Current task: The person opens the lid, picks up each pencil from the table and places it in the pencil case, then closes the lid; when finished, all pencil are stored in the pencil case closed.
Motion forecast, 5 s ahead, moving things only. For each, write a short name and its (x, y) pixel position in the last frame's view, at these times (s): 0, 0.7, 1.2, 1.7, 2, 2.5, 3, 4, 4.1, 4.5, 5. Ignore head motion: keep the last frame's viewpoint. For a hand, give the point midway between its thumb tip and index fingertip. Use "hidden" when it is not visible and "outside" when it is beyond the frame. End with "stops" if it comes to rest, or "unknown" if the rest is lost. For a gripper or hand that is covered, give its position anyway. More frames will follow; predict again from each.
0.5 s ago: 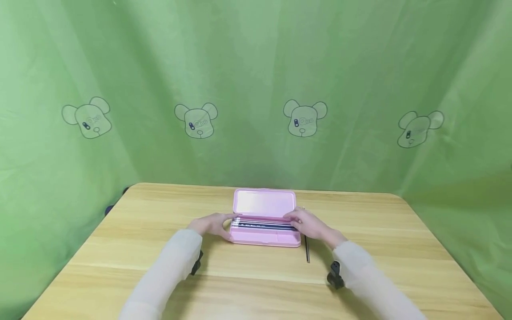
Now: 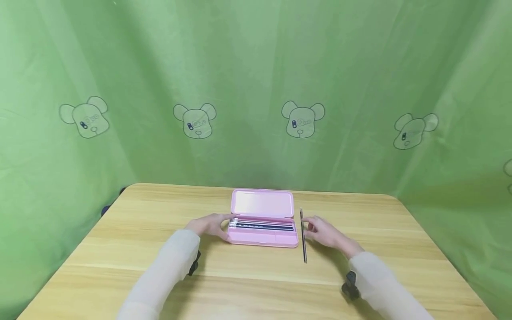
dark blue pencil: (303, 236) (311, 234) (314, 219) (279, 218) (264, 221) stops
right hand: (314, 225) (322, 233) (327, 223) (301, 220) (289, 221) (279, 221) (279, 221) (308, 210) (307, 210) (301, 208) (312, 204)

